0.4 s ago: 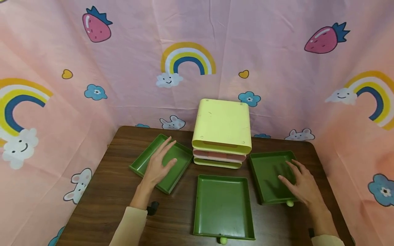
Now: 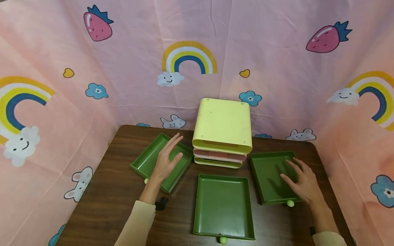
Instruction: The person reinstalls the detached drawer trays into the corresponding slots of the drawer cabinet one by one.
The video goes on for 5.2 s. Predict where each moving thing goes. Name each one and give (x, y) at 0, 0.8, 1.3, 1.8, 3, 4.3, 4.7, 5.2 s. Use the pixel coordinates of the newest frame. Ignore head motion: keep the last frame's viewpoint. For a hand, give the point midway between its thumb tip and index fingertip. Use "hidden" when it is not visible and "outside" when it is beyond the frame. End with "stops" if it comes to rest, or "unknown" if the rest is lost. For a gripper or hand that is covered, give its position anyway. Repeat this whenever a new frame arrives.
green drawer tray with knob: (278, 177) (278, 177) (278, 177) (278, 177) (280, 177) (283, 178) (282, 184) (278, 189)
left hand: (176, 144) (185, 139) (186, 134) (188, 131) (192, 128) stops
right hand: (278, 167) (288, 170) (290, 171) (292, 170) (293, 170) (300, 178) (301, 183) (299, 187)

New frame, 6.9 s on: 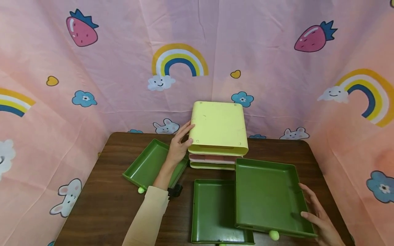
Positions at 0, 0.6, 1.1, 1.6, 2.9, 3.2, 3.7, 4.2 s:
green drawer tray with knob: (271, 197) (259, 195) (244, 193) (237, 191) (221, 187) (222, 185) (220, 181) (218, 178)
right hand: (292, 195) (282, 194) (269, 191) (261, 190) (243, 183) (244, 181) (242, 178) (241, 175)

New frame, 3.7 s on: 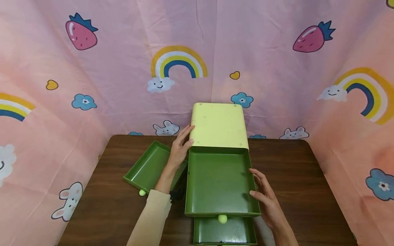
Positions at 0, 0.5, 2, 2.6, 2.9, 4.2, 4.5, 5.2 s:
green drawer tray with knob: (221, 182) (219, 179) (217, 177) (217, 173) (218, 170) (217, 166) (217, 165) (218, 161)
right hand: (243, 178) (242, 175) (241, 179) (239, 174) (244, 174) (238, 170) (239, 168) (240, 165)

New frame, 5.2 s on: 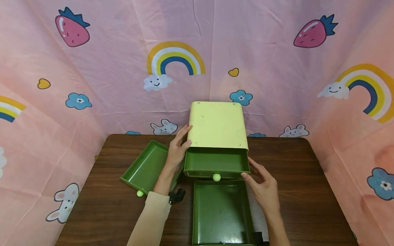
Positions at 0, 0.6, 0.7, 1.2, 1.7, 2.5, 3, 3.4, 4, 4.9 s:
green drawer tray with knob: (217, 161) (217, 159) (217, 158) (217, 156) (217, 155) (217, 151) stops
right hand: (239, 165) (239, 159) (239, 159) (240, 155) (239, 150) (238, 144) stops

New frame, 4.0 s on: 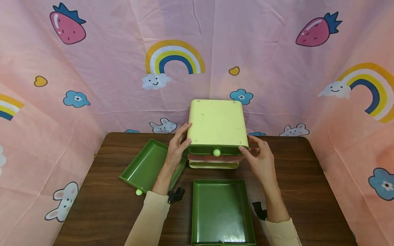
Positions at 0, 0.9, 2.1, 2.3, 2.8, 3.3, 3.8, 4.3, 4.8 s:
right hand: (238, 142) (238, 144) (241, 163) (241, 165) (245, 175) (245, 180) (245, 187) (245, 190) (241, 194)

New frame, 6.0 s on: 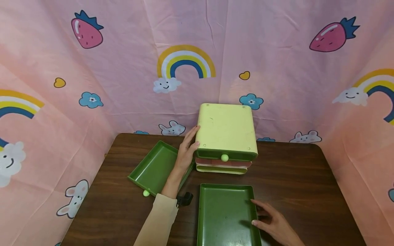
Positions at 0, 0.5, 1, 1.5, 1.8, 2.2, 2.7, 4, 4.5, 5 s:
green drawer tray with knob: (228, 217) (228, 217) (227, 216) (228, 217) (229, 217) (228, 215) (226, 211) (224, 201) (224, 198) (223, 197)
right hand: (245, 209) (244, 213) (244, 213) (244, 212) (245, 211) (244, 209) (244, 207) (241, 196) (240, 194) (239, 193)

